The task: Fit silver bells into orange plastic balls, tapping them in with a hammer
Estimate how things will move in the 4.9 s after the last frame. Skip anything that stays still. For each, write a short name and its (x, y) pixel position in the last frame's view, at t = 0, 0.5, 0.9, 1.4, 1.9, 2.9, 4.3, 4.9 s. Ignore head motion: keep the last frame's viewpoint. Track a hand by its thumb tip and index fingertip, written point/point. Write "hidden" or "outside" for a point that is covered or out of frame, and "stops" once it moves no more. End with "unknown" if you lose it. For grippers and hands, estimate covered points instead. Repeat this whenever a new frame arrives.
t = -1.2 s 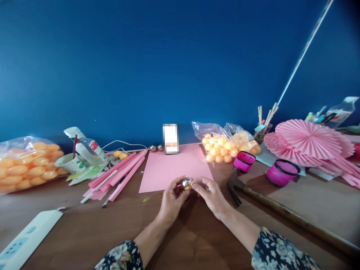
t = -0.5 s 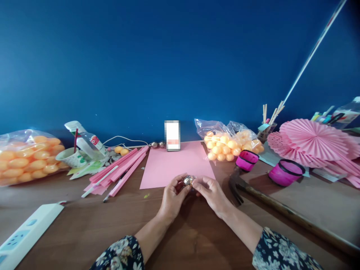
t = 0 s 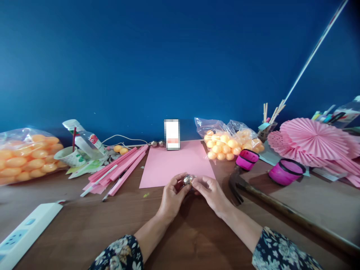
small clear plastic wrapper: (191, 178) (191, 179) (191, 178) (192, 178) (192, 178) (192, 179) (206, 177) (205, 178)
left hand: (190, 185)/(187, 174) (190, 186)/(187, 174) (190, 186)/(188, 175) (191, 187)/(188, 176) (190, 187)/(188, 176) (191, 189)/(189, 177) (201, 185)/(197, 181) (198, 182)/(196, 182)
right hand: (194, 182)/(192, 184) (194, 182)/(192, 185) (194, 182)/(192, 186) (195, 183)/(193, 188) (194, 183)/(193, 188) (193, 184)/(195, 187) (208, 170)/(208, 168) (209, 171)/(208, 169)

